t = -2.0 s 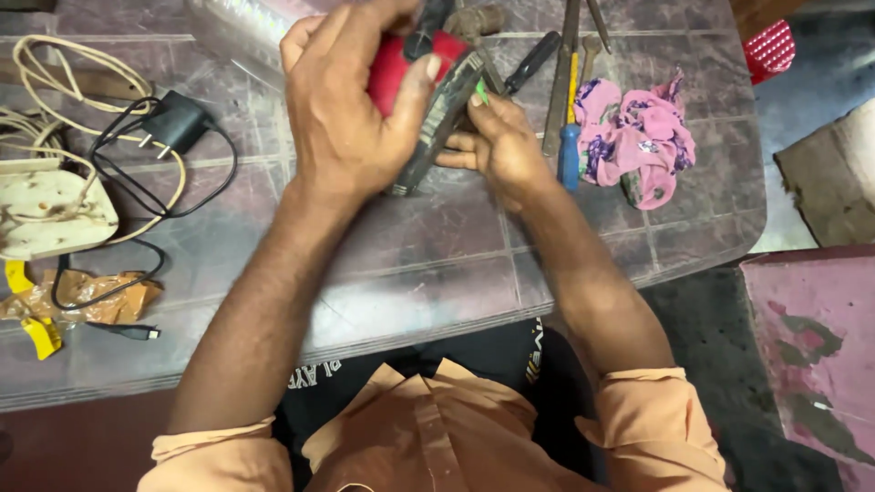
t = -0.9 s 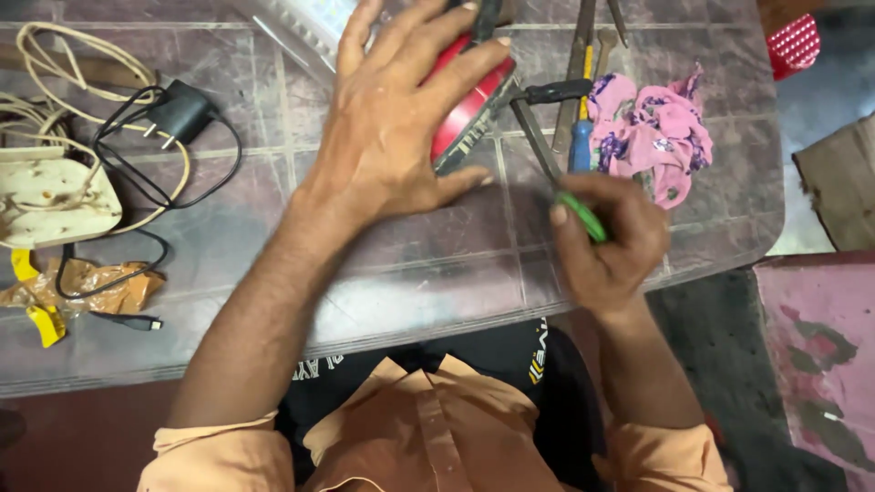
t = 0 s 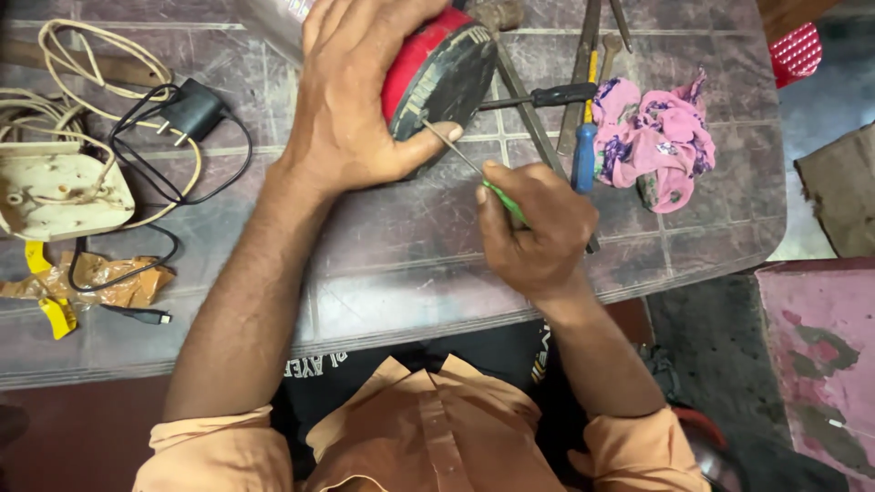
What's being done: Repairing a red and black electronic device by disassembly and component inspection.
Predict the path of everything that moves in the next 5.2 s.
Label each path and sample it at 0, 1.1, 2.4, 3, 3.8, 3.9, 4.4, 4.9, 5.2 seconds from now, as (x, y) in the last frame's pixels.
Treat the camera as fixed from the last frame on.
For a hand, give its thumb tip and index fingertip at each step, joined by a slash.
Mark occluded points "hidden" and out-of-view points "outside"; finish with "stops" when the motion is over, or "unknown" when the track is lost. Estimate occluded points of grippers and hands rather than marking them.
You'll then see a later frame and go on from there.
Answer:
red and black lantern with clear cover: (403, 61) (397, 58) (399, 50) (418, 48) stops
green-handled screwdriver: (489, 186) (466, 141) (496, 130) (492, 139) (493, 138) (497, 143) stops
left hand: (453, 134)/(430, 13) (449, 127)/outside (463, 139)/(449, 116) (459, 140)/(457, 120) (464, 144)/(463, 119) stops
right hand: (485, 182)/(489, 165) (489, 168)/(455, 122) (529, 151)/(541, 133) (512, 168)/(516, 164) (518, 158)/(523, 162) (509, 155)/(521, 152) (509, 152)/(517, 149) (505, 153)/(520, 150) (496, 162)/(526, 148)

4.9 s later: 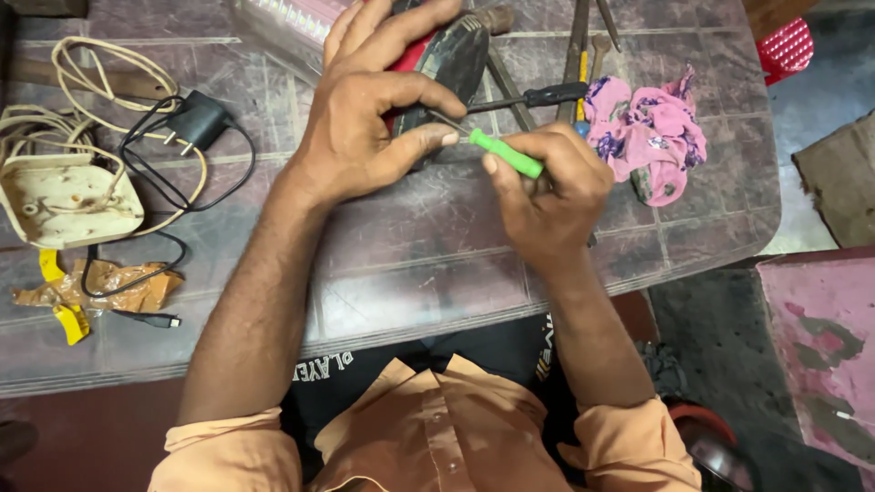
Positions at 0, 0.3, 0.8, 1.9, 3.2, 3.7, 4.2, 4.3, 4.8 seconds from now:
green-handled screwdriver: (485, 142) (490, 142) (489, 142) (485, 144) (487, 147) (484, 144) (480, 145) (480, 148) (616, 145)
left hand: (449, 144)/(453, 115) (447, 141)/(453, 116) (449, 145)/(454, 120) (451, 156)/(452, 121) (452, 163)/(456, 114) (407, 133)/(434, 48) (414, 127)/(434, 51) (419, 124)/(437, 49) (439, 92)/(401, 0)
right hand: (495, 150)/(509, 147) (486, 160)/(515, 145) (480, 158)/(512, 147) (499, 148)/(511, 156) (470, 152)/(494, 138) (471, 155)/(485, 132) (486, 145)/(484, 127) (483, 149)/(478, 132) (583, 138)/(595, 114)

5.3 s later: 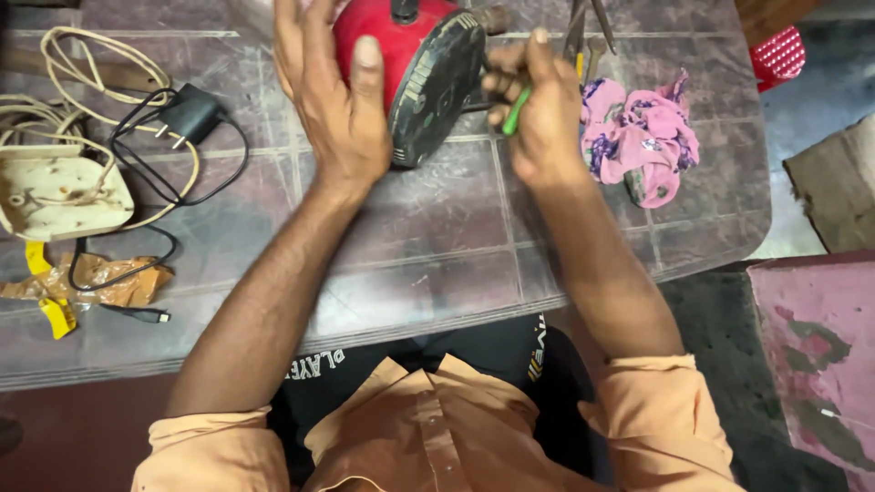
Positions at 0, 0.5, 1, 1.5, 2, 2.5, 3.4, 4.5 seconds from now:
red and black lantern with clear cover: (396, 61) (409, 53) (415, 56) (413, 61) (397, 64) (404, 61) hidden (431, 41)
green-handled screwdriver: (520, 101) (485, 116) (496, 120) (514, 57) (485, 95) (512, 87) (530, 180) (506, 122)
left hand: (365, 51)/outside (325, 32)/outside (314, 43)/(378, 7) (330, 47)/(356, 54) (408, 97)/(381, 3) (417, 69)/(342, 8) unknown
right hand: (538, 36)/(515, 65) (505, 43)/(458, 41) (517, 35)/(476, 45) (466, 33)/(479, 1) (440, 77)/(461, 21) (472, 90)/(477, 33) (526, 179)/(532, 151) (514, 106)/(498, 93)

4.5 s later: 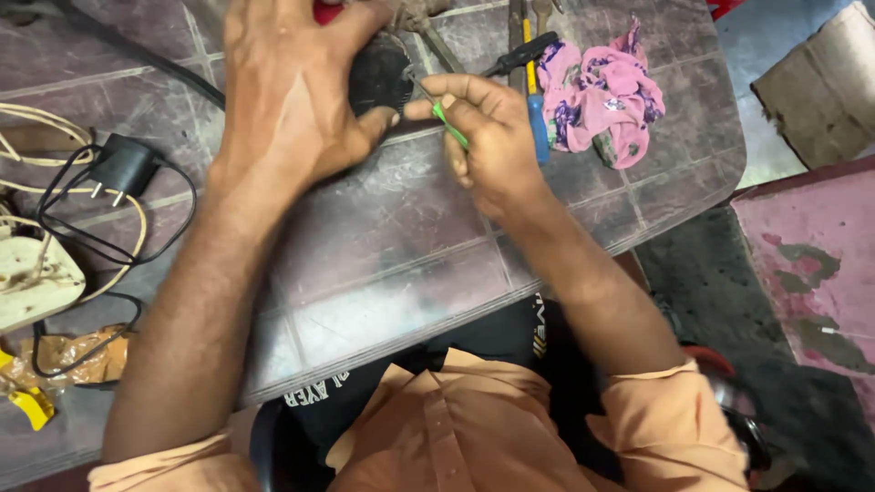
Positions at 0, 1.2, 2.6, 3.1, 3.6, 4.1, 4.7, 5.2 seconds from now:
red and black lantern with clear cover: (335, 48) (264, 49) (266, 35) (263, 40) stops
green-handled screwdriver: (440, 113) (422, 86) (424, 84) (430, 93) (424, 100) (423, 91) (429, 94) (434, 95)
left hand: (387, 113)/(383, 2) (364, 102)/(350, 5) (359, 104)/(352, 0) (356, 108)/(348, 5) stops
right hand: (444, 96)/(426, 86) (420, 104)/(403, 63) (414, 96)/(396, 34) (453, 93)/(440, 76) (426, 98)/(417, 78) (428, 93)/(419, 85) (431, 100)/(426, 86) (426, 97)/(430, 79)

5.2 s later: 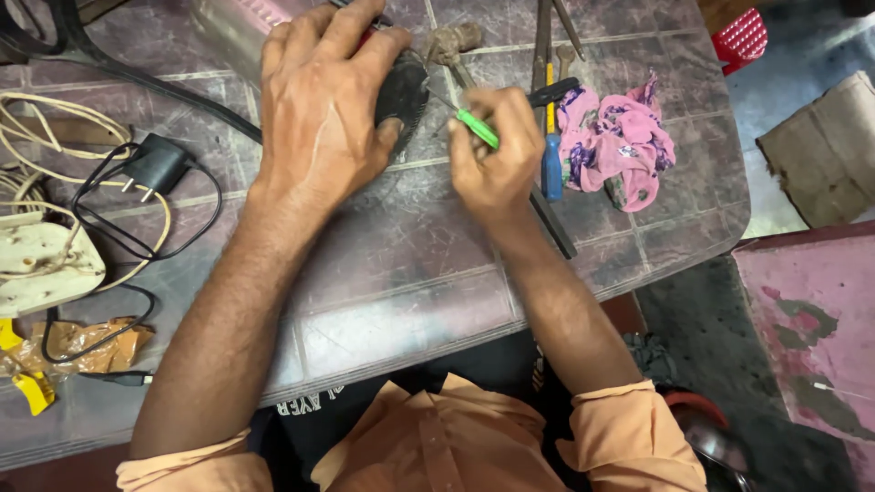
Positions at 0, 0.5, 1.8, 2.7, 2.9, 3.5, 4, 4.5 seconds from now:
right hand: (457, 119)/(463, 103) (462, 125)/(464, 113) (454, 130)/(456, 112) (465, 124)/(467, 111) (477, 118)/(471, 113) (471, 124)/(464, 107) (472, 122)/(478, 99) (467, 127)/(486, 101)

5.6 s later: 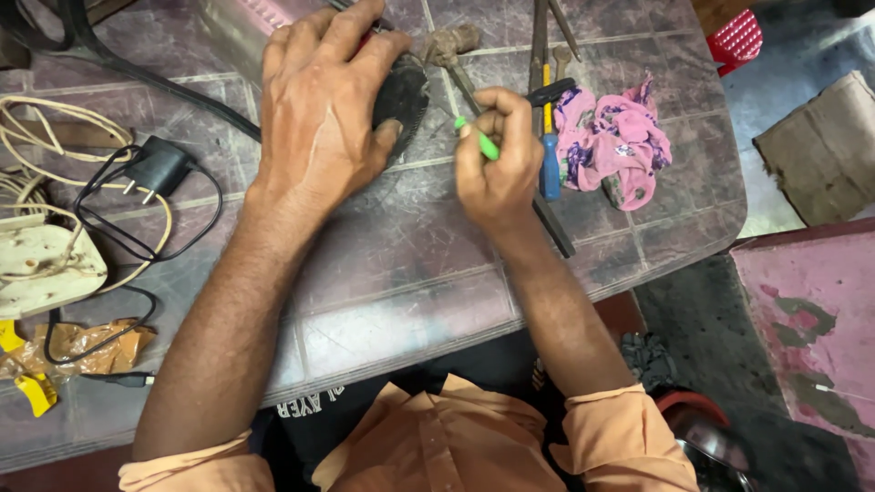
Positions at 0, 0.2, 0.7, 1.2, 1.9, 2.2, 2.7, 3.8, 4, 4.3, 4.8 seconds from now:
right hand: (477, 121)/(482, 96) (468, 128)/(487, 94) (466, 122)/(482, 97) (472, 116)/(487, 100) (475, 119)/(489, 105) (466, 123)/(490, 99) (474, 120)/(488, 104) (478, 121)/(491, 102) (464, 130)/(493, 99) (472, 127)/(488, 105) (469, 129)/(485, 114)

